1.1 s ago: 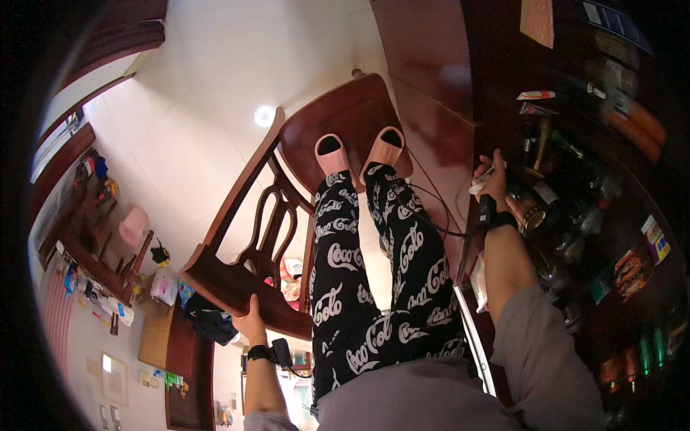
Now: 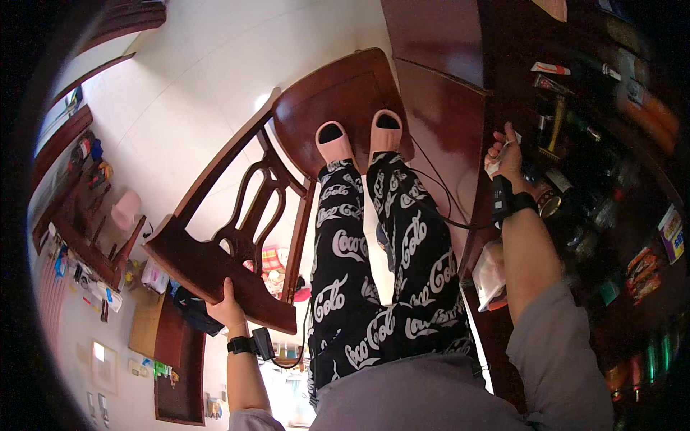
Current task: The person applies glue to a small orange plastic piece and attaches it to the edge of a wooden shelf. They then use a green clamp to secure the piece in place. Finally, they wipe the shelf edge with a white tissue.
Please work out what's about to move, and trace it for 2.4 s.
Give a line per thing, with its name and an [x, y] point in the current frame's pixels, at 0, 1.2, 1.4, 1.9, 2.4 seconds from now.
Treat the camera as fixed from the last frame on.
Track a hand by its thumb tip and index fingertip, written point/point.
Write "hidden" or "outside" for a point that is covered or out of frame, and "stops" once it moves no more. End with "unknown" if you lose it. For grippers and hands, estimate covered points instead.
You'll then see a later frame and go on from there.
crumpled white tissue: [497, 159] [480, 131] [454, 145] [443, 254] [406, 260]
left hand: [226, 281]/[217, 280] [200, 261]/[189, 253] [199, 243]/[189, 234] [192, 223]/[185, 215] [185, 230]/[183, 233]
right hand: [509, 125]/[493, 134] [502, 111]/[484, 108] [488, 128]/[470, 125] [472, 252]/[452, 238] [418, 252]/[406, 244]

